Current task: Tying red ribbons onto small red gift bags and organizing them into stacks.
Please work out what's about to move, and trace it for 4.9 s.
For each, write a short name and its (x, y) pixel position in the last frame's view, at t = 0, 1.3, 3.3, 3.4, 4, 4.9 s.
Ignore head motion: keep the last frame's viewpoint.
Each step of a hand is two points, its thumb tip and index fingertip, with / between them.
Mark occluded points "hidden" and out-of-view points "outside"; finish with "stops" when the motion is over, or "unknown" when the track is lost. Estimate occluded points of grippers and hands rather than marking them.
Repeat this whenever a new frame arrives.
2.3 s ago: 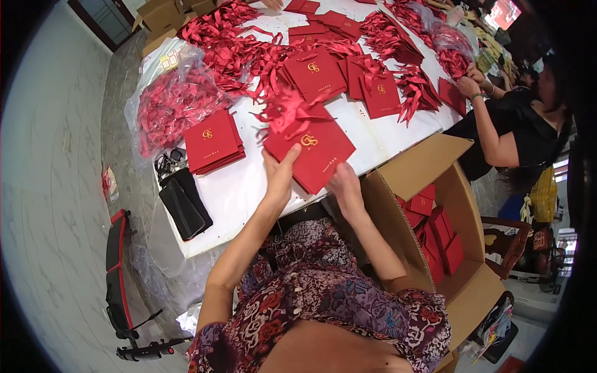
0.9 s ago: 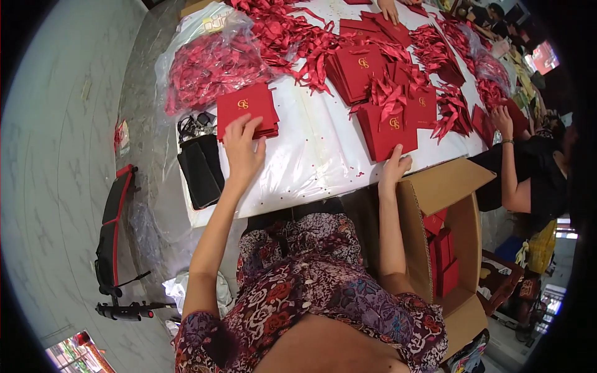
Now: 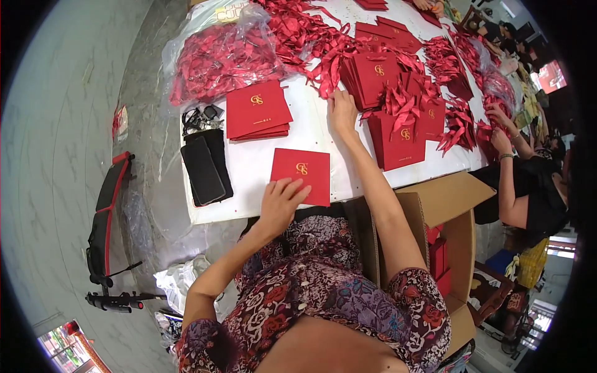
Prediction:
red gift bag with gold logo: (301, 176) (303, 180) (308, 196) (308, 196) (300, 200) (302, 195)
red satin ribbon: hidden (314, 143) (324, 182) (324, 182) (321, 192) (319, 189)
left hand: (293, 201)/(308, 185) (308, 158)/(313, 157) (301, 184)/(311, 172) (300, 185)/(310, 173) (304, 183)/(307, 180) (313, 182)/(309, 176)
right hand: (331, 100)/(332, 97) (319, 167)/(315, 157) (318, 178)/(323, 176) (318, 177)/(322, 175) (317, 176)/(318, 175) (321, 157)/(318, 159)

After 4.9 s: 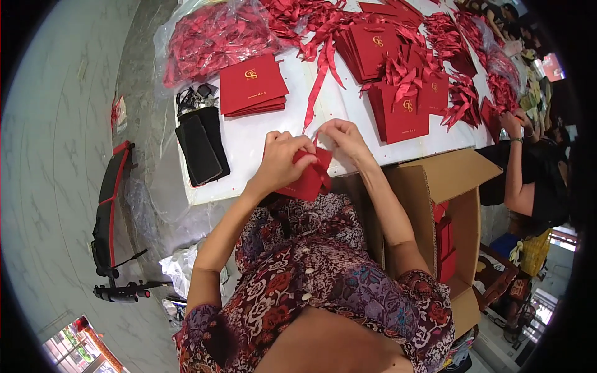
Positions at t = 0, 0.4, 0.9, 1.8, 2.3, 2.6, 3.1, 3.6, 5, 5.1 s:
red gift bag with gold logo: (302, 172) (287, 160) (292, 160) (292, 160) (296, 166) (295, 170) (295, 178) (303, 175) (297, 180) (296, 175)
red satin ribbon: (320, 166) (314, 155) (317, 153) (289, 146) (287, 142) (297, 154) (316, 177) (314, 179) (307, 171) (306, 168)
left hand: (313, 158)/(309, 152) (302, 138)/(298, 133) (303, 173)/(305, 166) (284, 145)/(278, 135) (284, 148)/(281, 136) (284, 148)/(282, 145) (290, 154)/(284, 149) (294, 160)/(290, 155) (295, 144)/(289, 139) (291, 142)/(280, 131)
right hand: (321, 133)/(318, 135) (319, 173)/(325, 174) (329, 136)/(335, 141) (294, 148)/(294, 142) (292, 146)/(295, 142) (289, 148)/(294, 146) (298, 152)/(302, 149) (292, 132)/(296, 136) (299, 137)/(295, 133) (304, 131)/(300, 128)

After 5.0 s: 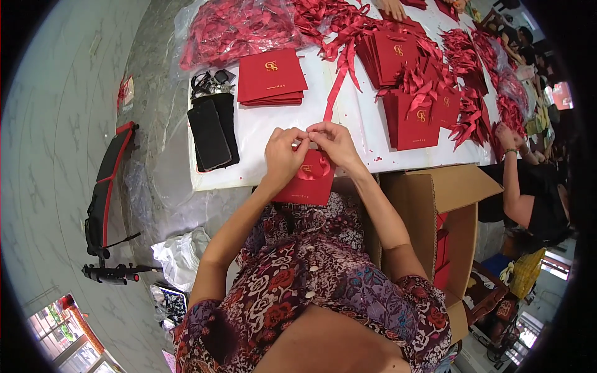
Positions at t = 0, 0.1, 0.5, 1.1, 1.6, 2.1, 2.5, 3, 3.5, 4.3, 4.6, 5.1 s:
red gift bag with gold logo: (305, 176) (306, 172) (300, 143) (277, 150) (293, 160) (299, 163) (298, 165) (297, 170) (290, 157) (286, 158) (290, 158) (290, 158)
red satin ribbon: (316, 169) (316, 166) (320, 139) (308, 113) (295, 115) stops
red satin ribbon: (336, 87) (336, 87) (336, 87) (336, 87) (349, 95) (323, 123) (322, 124) (320, 126) (332, 164) (316, 152) (315, 133) (313, 144)
left hand: (307, 141)/(301, 135) (304, 138)/(295, 126) (294, 162)/(290, 142) (275, 171)/(273, 152) (308, 177)/(304, 145) (305, 151)/(303, 133) (305, 150)/(309, 141) (304, 150)/(307, 141) (312, 151)/(316, 145) (299, 136)/(292, 131) (313, 140)/(306, 132) (297, 158)/(301, 159)
right hand: (312, 134)/(308, 130) (318, 129)/(314, 125) (339, 108)/(335, 104) (336, 110)/(335, 101) (343, 126)/(345, 123) (317, 143)/(321, 142) (316, 145)/(321, 143) (312, 151)/(320, 145) (316, 144)/(319, 148) (326, 162)/(328, 158) (314, 139)/(320, 143) (326, 135)/(331, 127)

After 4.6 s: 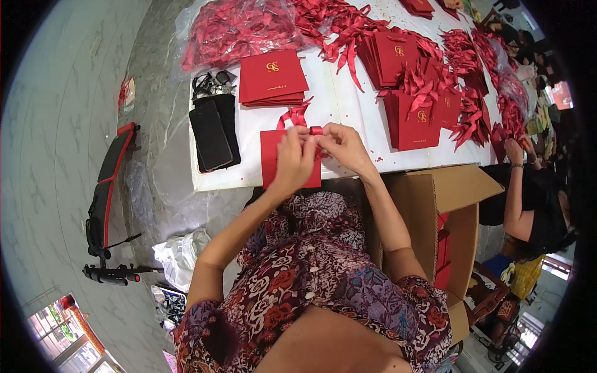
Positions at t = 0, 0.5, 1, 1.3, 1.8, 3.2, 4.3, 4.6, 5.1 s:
red gift bag with gold logo: (291, 159) (291, 159) (291, 159) (294, 162) (303, 165) (312, 166) (308, 174) (312, 171) (319, 155)
red satin ribbon: (296, 114) (296, 114) (296, 114) (296, 114) (296, 114) (330, 135) (325, 131) (331, 138) (339, 129)
red satin ribbon: (316, 133) (315, 144) (288, 149) (294, 141) (335, 148) (318, 159) (311, 158) (320, 157) (328, 150)
left hand: (314, 141)/(307, 133) (298, 158)/(302, 160) (283, 144)/(278, 132) (280, 147)/(275, 131) (286, 144)/(284, 140) (309, 148)/(304, 143) (307, 125)/(306, 125) (315, 125)/(312, 126) (314, 130)/(307, 116)
right hand: (315, 140)/(321, 144) (327, 136)/(332, 128) (292, 151)/(292, 147) (293, 143)/(297, 141) (292, 148)/(299, 147) (316, 111)/(314, 115) (329, 128)/(333, 129) (324, 126)/(321, 122) (343, 112)/(335, 112)

